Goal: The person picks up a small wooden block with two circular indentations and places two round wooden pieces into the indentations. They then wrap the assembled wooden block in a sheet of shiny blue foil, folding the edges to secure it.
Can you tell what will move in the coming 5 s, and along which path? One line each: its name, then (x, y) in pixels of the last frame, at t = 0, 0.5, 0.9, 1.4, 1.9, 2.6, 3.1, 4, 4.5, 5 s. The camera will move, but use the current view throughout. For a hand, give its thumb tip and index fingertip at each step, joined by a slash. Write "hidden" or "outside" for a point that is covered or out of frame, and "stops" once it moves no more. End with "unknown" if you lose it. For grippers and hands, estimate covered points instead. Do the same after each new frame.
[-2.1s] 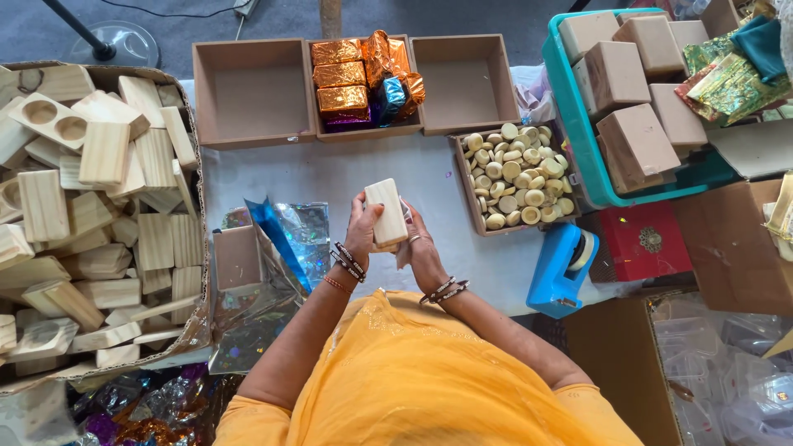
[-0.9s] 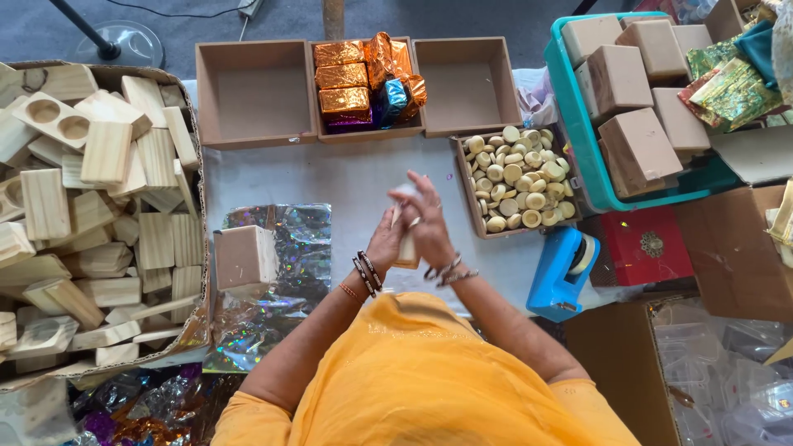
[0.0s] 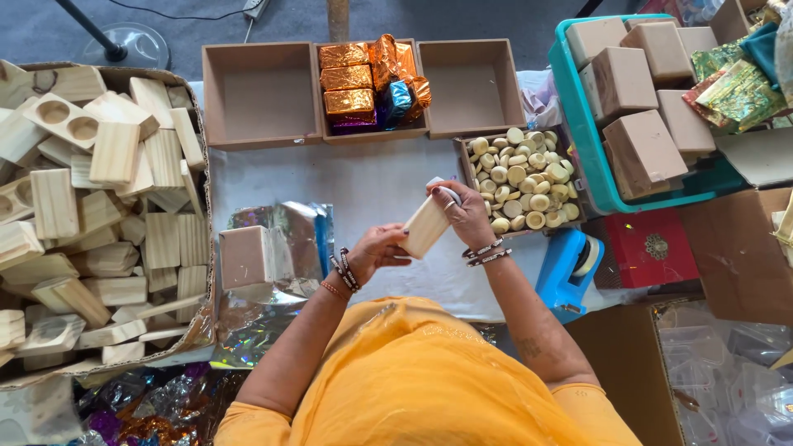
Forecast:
wooden block with swivel lid and two holes: (426, 225) (402, 216) (409, 243) (397, 234) (394, 223) (411, 230) (403, 224) (398, 236) (415, 231) (390, 209)
small white cloth: (444, 191) (412, 214) (400, 200) (392, 199) (419, 221) (445, 207) (438, 205) (396, 208) (431, 201) (394, 216)
left hand: (403, 232)/(414, 230) (379, 211)/(407, 212) (395, 219)/(419, 232) (393, 213)/(410, 214) (393, 218)/(386, 210) (398, 214)/(411, 214) (392, 204)/(396, 192) (389, 204)/(408, 201) (405, 213)/(412, 209) (370, 198)/(388, 198)
right hand: (436, 191)/(429, 190) (407, 230)/(401, 210) (395, 209)/(396, 206) (388, 220)/(381, 208) (431, 211)/(419, 204) (452, 202)/(441, 193) (444, 205)/(433, 212) (391, 220)/(382, 210) (439, 203)/(422, 192) (386, 239)/(388, 204)

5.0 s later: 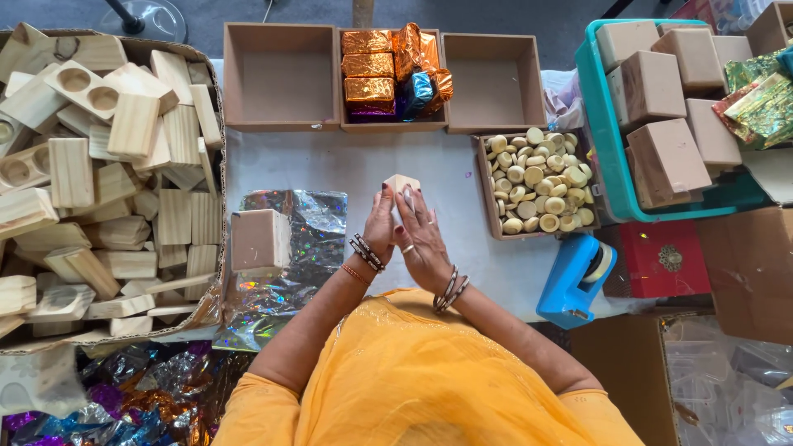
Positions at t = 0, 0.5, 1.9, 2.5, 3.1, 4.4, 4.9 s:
wooden block with swivel lid and two holes: (401, 198) (405, 213) (419, 202) (418, 220) (401, 229) (404, 244) (404, 241)
small white cloth: (406, 206) (426, 196) (408, 214) hidden hidden (408, 205) (438, 224)
left hand: (382, 186)/(400, 188) (396, 193)/(414, 195) (399, 194)/(414, 183) (401, 204)/(410, 200) (399, 201)/(421, 198) (403, 210)/(423, 216) (409, 235)/(407, 228)
right hand: (397, 229)/(400, 193) (434, 204)/(433, 172) (415, 240)/(409, 201) (426, 205)/(435, 180) (394, 223)/(396, 188) (399, 223)/(392, 202) (451, 230)/(454, 222)

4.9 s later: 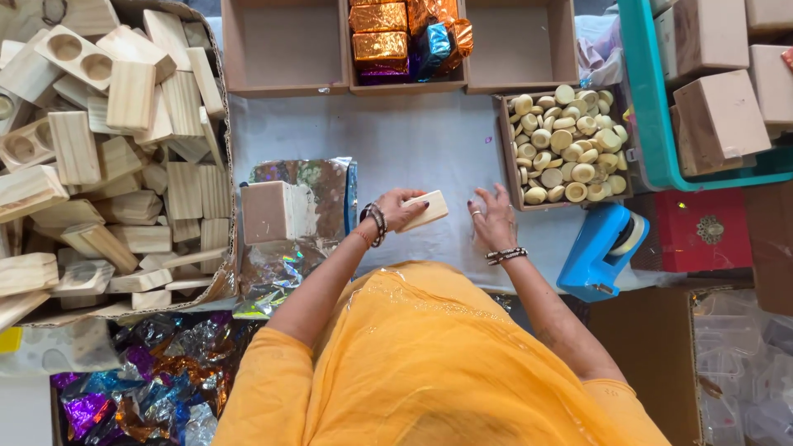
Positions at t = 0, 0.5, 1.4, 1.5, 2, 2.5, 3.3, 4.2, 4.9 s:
small white cloth: (456, 196) (478, 210) stops
left hand: (426, 205)/(424, 196) (401, 222)/(403, 178) (404, 222)/(387, 195) (412, 238)/(386, 193) (390, 234)/(383, 201) (367, 243)/(343, 199) (366, 245)/(340, 205) (341, 213)/(338, 212) (337, 212)/(336, 211)
right hand: (471, 200)/(474, 191) (433, 219)/(437, 187) (418, 233)/(421, 230) (426, 221)/(421, 202) (435, 218)/(436, 186) (554, 182)/(565, 163) (551, 186)/(559, 179) (548, 172)/(562, 153) (550, 168)/(542, 152)

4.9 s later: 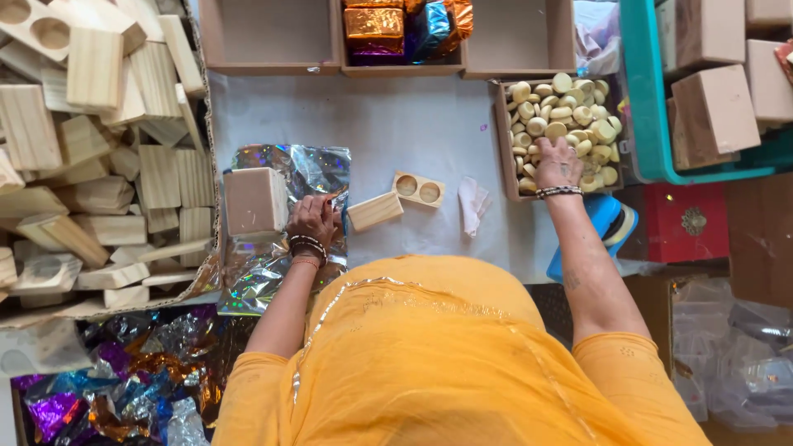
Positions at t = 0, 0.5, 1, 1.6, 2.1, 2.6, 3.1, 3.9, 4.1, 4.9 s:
wooden block with swivel lid and two holes: (416, 191) (416, 191) (416, 191) (416, 191) (416, 190) (401, 200) (417, 174) (425, 165) (434, 157) (427, 174)
round wooden piece: hidden (406, 190) (403, 196) (403, 196) (403, 196) (403, 196) (403, 196) (403, 196) (403, 196) (415, 206)
round wooden piece: hidden hidden (431, 194) (443, 197) (371, 211) (332, 200) (379, 221) (348, 204) (349, 207) (356, 222)
left hand: (328, 202)/(327, 200) (327, 203)/(326, 202) (327, 203)/(326, 202) (323, 196)/(322, 195) (374, 190)/(382, 193) (320, 182)/(333, 181) (374, 203)/(385, 204) (347, 187)/(352, 186) (374, 199)/(377, 197) (357, 204)/(362, 203)
right hand: (545, 157)/(538, 141) (436, 203)/(418, 181) (431, 197)/(432, 186) (440, 198)/(444, 188) (422, 215)/(421, 199) (423, 201)/(418, 199) (439, 188)/(428, 183) (452, 171)/(447, 169) (457, 170)/(452, 168) (421, 215)/(416, 199)

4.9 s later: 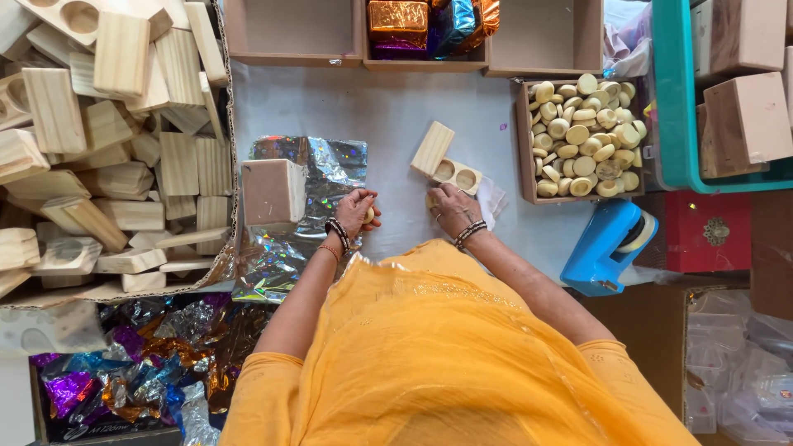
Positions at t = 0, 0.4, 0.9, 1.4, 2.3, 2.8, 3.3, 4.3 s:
round wooden piece: (431, 199) (449, 169) (444, 170) (443, 168) (445, 169) (445, 169) (445, 169) hidden
round wooden piece: (368, 214) (369, 214) (370, 214) (385, 205) (444, 185) (466, 179) (467, 178) (446, 175)
left hand: (371, 196)/(376, 195) (372, 194)/(377, 193) (373, 196)/(378, 195) (385, 191)/(392, 185) (457, 206)/(452, 165) outside outside (394, 256)/(380, 185)
right hand: (434, 210)/(431, 194) (448, 178)/(453, 160) (450, 181)/(447, 168) (446, 177)/(447, 174) (438, 196)/(449, 169) (464, 191)/(472, 180) (466, 190)/(471, 182) (458, 193)/(426, 141)

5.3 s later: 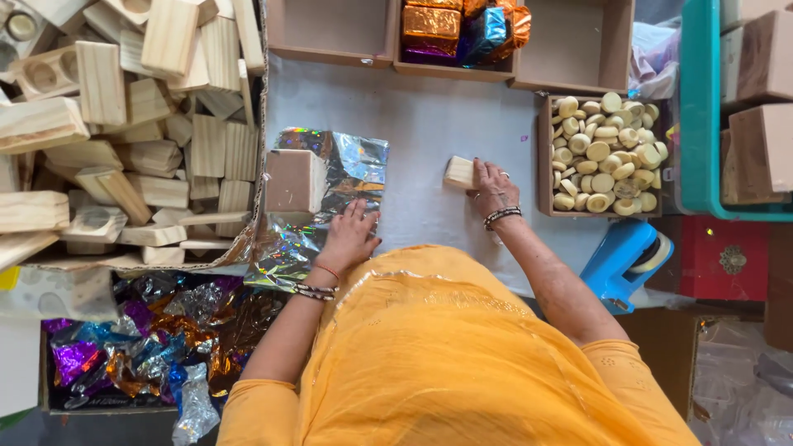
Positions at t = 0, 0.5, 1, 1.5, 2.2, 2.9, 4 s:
wooden block with swivel lid and two holes: (463, 173) (465, 172) (463, 151) stops
crumpled silver foil wrapper: (196, 406) (196, 406) (196, 406) (196, 406) (185, 412) (161, 370) (160, 293)
left hand: (378, 239)/(376, 212) (388, 243)/(385, 220) (399, 251)/(394, 232) (382, 279)/(370, 265) (228, 358)/(210, 363) (152, 342)/(151, 346) (253, 295)/(219, 286)
right hand: (469, 194)/(477, 159) (474, 191)/(481, 157) (467, 190)/(466, 161) (451, 199)/(441, 184) (455, 177)/(453, 170) (412, 176)/(411, 171) (311, 242)/(297, 236)

